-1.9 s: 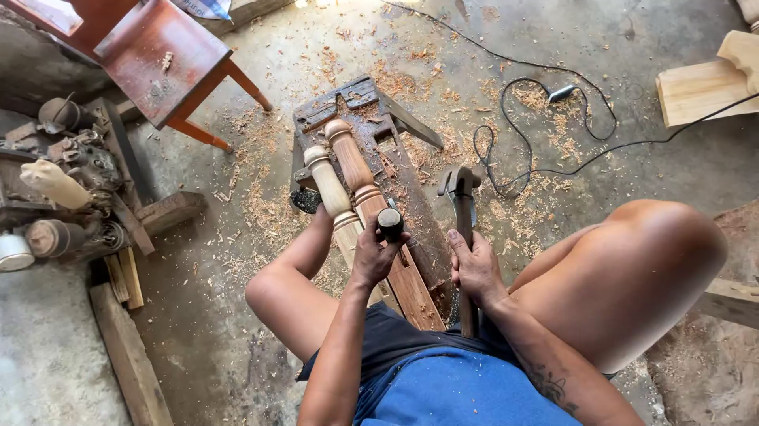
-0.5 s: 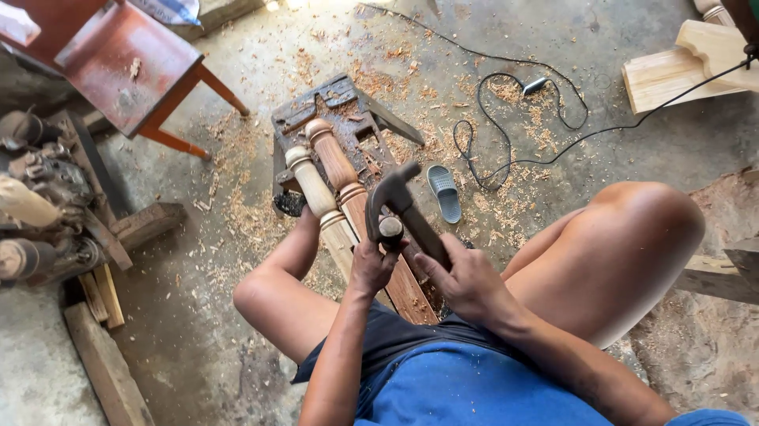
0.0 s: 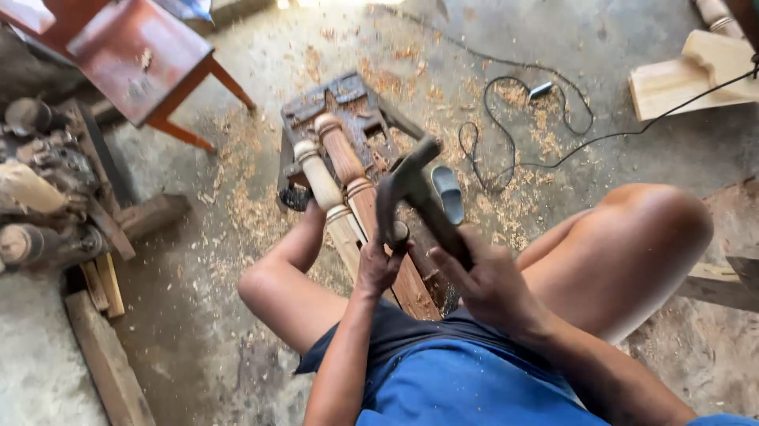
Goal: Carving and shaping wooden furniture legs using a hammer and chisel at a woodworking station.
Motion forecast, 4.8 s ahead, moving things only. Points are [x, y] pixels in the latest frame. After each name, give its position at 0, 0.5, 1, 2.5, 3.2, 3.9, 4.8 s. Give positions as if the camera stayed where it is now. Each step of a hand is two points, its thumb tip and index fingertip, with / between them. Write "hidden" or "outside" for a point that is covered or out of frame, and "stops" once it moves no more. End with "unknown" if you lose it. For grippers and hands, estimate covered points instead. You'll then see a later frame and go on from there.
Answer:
claw hammer with wooden handle: [429, 213] [444, 220] [461, 219] [421, 221] [401, 226] [436, 204] [393, 232]
wide chisel with black ribbed handle: [397, 237] [349, 194] [339, 214] [365, 227] [362, 231] [359, 235] hidden
left hand: [407, 246]/[393, 218] [358, 192]/[355, 189] [316, 197]/[316, 185] [386, 216]/[372, 210] [396, 218]/[385, 207] [382, 222]/[369, 218] [389, 225]/[368, 208]
right hand: [433, 251]/[448, 244] [439, 232]/[449, 240] [453, 228]/[454, 243] [414, 257]/[425, 246] [417, 249]/[431, 237] [430, 224]/[443, 233] [412, 252]/[425, 239]

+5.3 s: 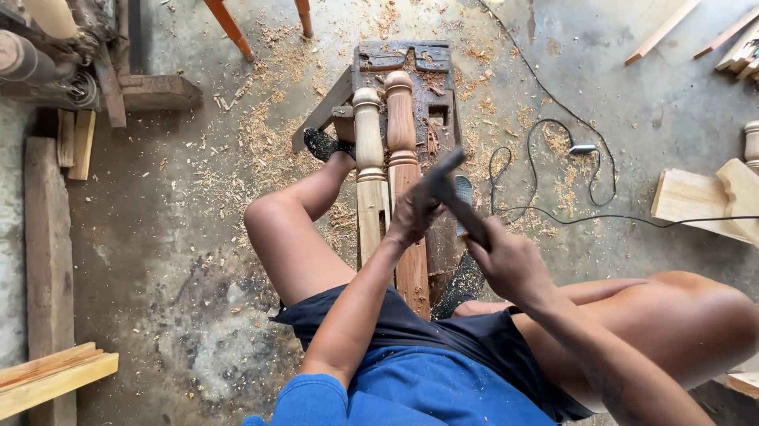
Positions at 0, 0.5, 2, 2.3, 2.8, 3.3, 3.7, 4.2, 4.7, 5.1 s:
claw hammer with wooden handle: [458, 208] [457, 212] [514, 232] [480, 202] [476, 213] [511, 219] [506, 221] [460, 240] [463, 240] [523, 229]
wide chisel with black ribbed handle: hidden hidden [421, 204] [422, 209] [393, 236] [405, 226] [408, 228] [408, 232] [408, 236] [408, 238]
left hand: [449, 199]/[439, 186] [449, 204]/[439, 192] [446, 205]/[434, 197] [447, 208]/[432, 207] [425, 229]/[418, 223] [435, 223]/[424, 217] [437, 226]/[427, 221] [440, 234]/[434, 218] [434, 241]/[424, 216] [435, 236]/[428, 231]
right hand: [470, 239]/[484, 231] [476, 239]/[483, 226] [481, 247]/[496, 240] [478, 252]/[490, 236] [475, 246]/[491, 245] [501, 239]/[506, 255] [494, 241]/[502, 254] [474, 273]/[487, 266] [474, 269]/[492, 264] [513, 249]/[515, 263]

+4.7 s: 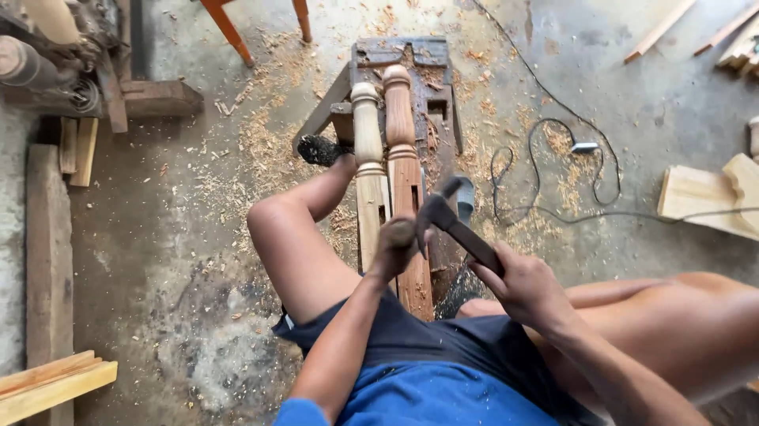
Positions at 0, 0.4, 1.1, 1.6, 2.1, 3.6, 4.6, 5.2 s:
claw hammer with wooden handle: [465, 237] [525, 224] [515, 223] [450, 242] [468, 229] [656, 213] [611, 203] [616, 193]
wide chisel with black ribbed handle: [410, 234] [410, 237] [401, 223] hidden hidden [430, 209] [454, 106] [429, 117]
narrow chisel with wooden handle: hidden hidden hidden hidden hidden hidden [475, 180] [478, 199]
left hand: [436, 240]/[425, 215] [436, 235]/[430, 229] [429, 223]/[419, 215] [435, 229]/[424, 207] [448, 232]/[442, 210] [452, 212]/[444, 202] [462, 124]/[473, 124] [458, 278]/[469, 252]
right hand: [477, 266]/[495, 260] [515, 244]/[518, 258] [507, 243]/[509, 259] [467, 265]/[483, 255] [478, 263]/[499, 258] [548, 246]/[549, 248] [610, 209]/[585, 228] [617, 202]/[587, 222]

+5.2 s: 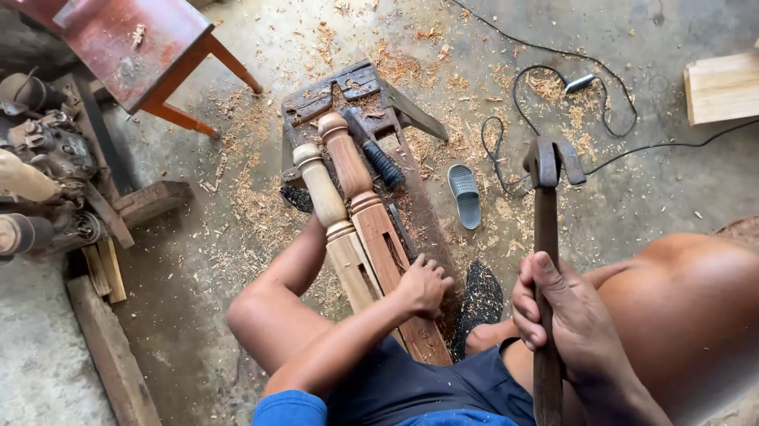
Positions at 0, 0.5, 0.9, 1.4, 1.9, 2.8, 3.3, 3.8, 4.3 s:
claw hammer with wooden handle: [546, 243] [533, 253] [506, 258] [490, 257] [484, 246] [362, 129] [379, 185] [397, 196] [506, 203]
narrow chisel with wooden handle: [415, 260] [327, 267] [230, 246] [187, 259] [271, 194] [263, 202] [282, 208] [302, 213] [399, 367]
left hand: [440, 316]/[447, 280] [404, 255]/[395, 220] [317, 199]/[316, 196] [356, 222]/[346, 221] [345, 160]/[348, 162] [353, 173]/[352, 171] [363, 173]/[367, 171] [375, 186]/[380, 193] [432, 376]/[425, 370]
right hand: [547, 257]/[524, 281] [534, 261]/[513, 284] [514, 262]/[498, 287] [495, 262]/[483, 288] [486, 254]/[479, 279] [336, 141]/[360, 144] [370, 185]/[392, 181] [392, 211]/[423, 214] [499, 236]/[511, 246]

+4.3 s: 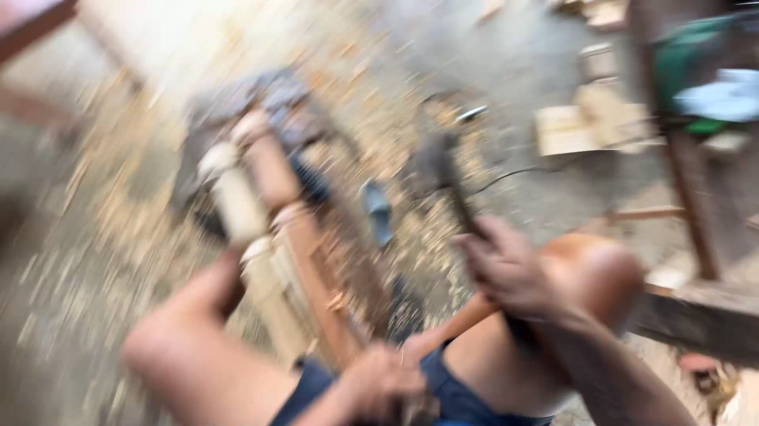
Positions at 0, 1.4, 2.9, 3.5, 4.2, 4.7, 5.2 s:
claw hammer with wooden handle: [463, 213] [506, 227] [491, 234] [491, 245] [454, 294] [442, 279] [454, 266]
narrow chisel with wooden handle: [397, 385] [321, 296] [309, 261] [333, 275] [346, 279] [318, 247] [381, 332]
left hand: [408, 396]/[401, 390] [349, 274]/[342, 279] [285, 253]/[328, 235] [358, 250]/[354, 263] [368, 261]/[358, 265] [337, 230]/[331, 233] [419, 345]/[401, 351]
right hand: [462, 243]/[471, 251] [500, 224]/[492, 247] [480, 238]/[479, 257] [483, 245]/[478, 262] [440, 355]/[440, 330] [439, 310]/[443, 316] [459, 288]/[446, 307]

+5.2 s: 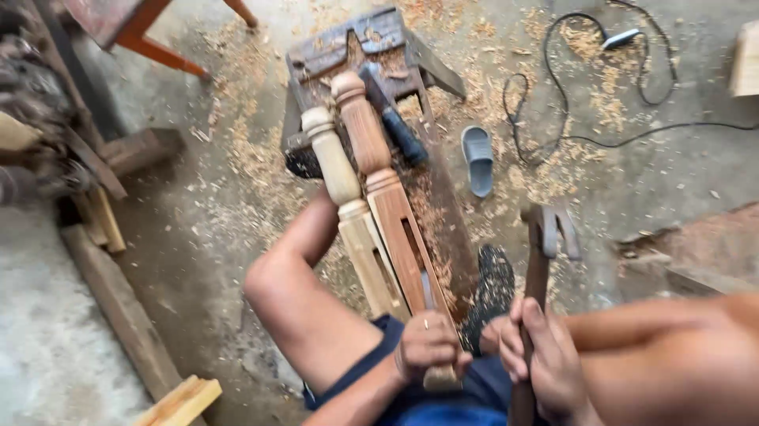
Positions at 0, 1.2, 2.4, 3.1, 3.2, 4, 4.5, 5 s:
claw hammer with wooden handle: [536, 284] [564, 326] [507, 332] [543, 422] [563, 425] [553, 380] [549, 368] [540, 368]
narrow chisel with wooden handle: [434, 331] [363, 286] [450, 301] [436, 350] [433, 341] [402, 302] [382, 270] [448, 361]
left hand: [472, 357]/[451, 358] [400, 264]/[386, 278] [486, 288]/[486, 263] [447, 366]/[463, 373] [443, 344]/[454, 345] [438, 288]/[425, 289] [414, 256]/[401, 256] [469, 381]/[454, 384]
right hand: [536, 313]/[514, 326] [565, 335]/[536, 342] [502, 375]/[513, 352] outside outside [541, 396]/[530, 374] [539, 383]/[526, 388] [531, 383]/[519, 389]

